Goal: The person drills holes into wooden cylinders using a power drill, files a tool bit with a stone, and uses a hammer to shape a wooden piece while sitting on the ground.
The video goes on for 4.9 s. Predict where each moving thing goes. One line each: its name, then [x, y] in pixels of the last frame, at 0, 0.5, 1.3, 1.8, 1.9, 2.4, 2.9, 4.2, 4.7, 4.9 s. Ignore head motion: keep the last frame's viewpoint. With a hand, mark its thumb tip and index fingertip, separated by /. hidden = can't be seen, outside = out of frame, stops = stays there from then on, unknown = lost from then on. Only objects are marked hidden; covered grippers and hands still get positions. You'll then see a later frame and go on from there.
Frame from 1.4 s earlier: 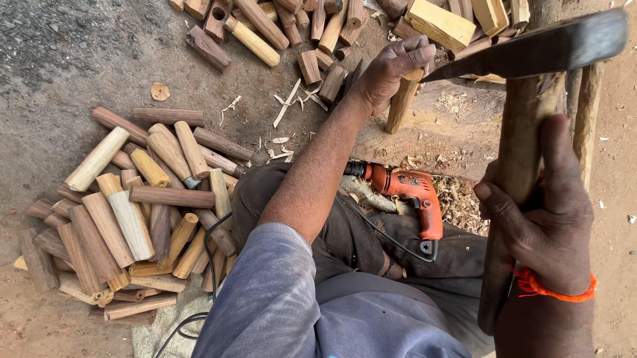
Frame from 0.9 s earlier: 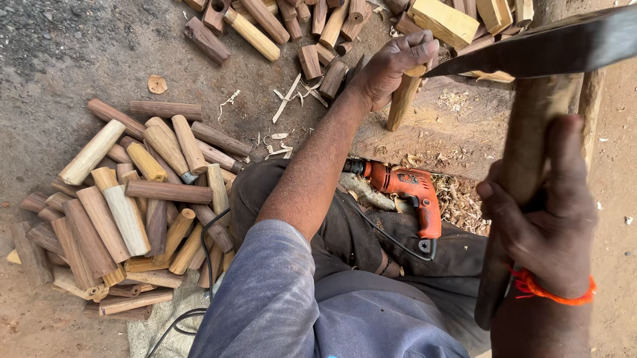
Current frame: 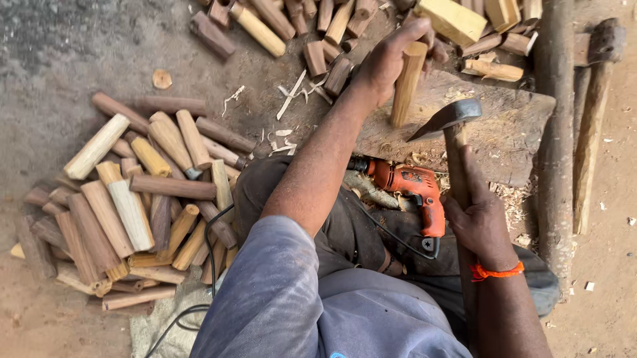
adze hammer with wooden handle: [461, 184] [458, 183] [550, 138] [557, 137] [524, 141] [533, 146] [510, 145] [457, 183] [460, 181] [473, 171]
light brown wooden cylinder: [407, 85] [423, 90] [419, 96] [421, 95] [418, 97] [418, 96] [414, 96] [415, 95] [419, 91] [423, 92]
left hand: [429, 30]/[442, 42] [440, 55]/[451, 56] [447, 63]/[432, 70] [449, 62]/[434, 70] [448, 60]/[432, 68] [445, 60]/[435, 63] [443, 59]/[431, 62] [442, 49]/[438, 62] [435, 42]/[440, 61] [445, 57]/[441, 62]
right hand: [446, 201]/[468, 150] [446, 202]/[468, 151] [496, 186]/[577, 119] [502, 187]/[574, 122] [479, 184]/[529, 124] [485, 189]/[544, 128] [473, 185]/[517, 125] [444, 202]/[469, 153] [446, 205]/[471, 155] [455, 197]/[485, 142]

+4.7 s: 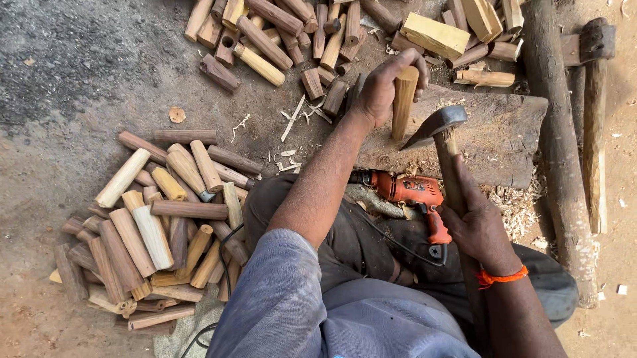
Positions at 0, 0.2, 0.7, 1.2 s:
adze hammer with wooden handle: [454, 184] [462, 173] [458, 163] [465, 150]
left hand: [411, 58]/[420, 74] [422, 70]/[421, 75] [428, 75]/[418, 73] [426, 69]/[414, 70]
right hand: [443, 208]/[461, 158] [449, 200]/[469, 144] [447, 191]/[471, 132] [448, 184]/[479, 126]

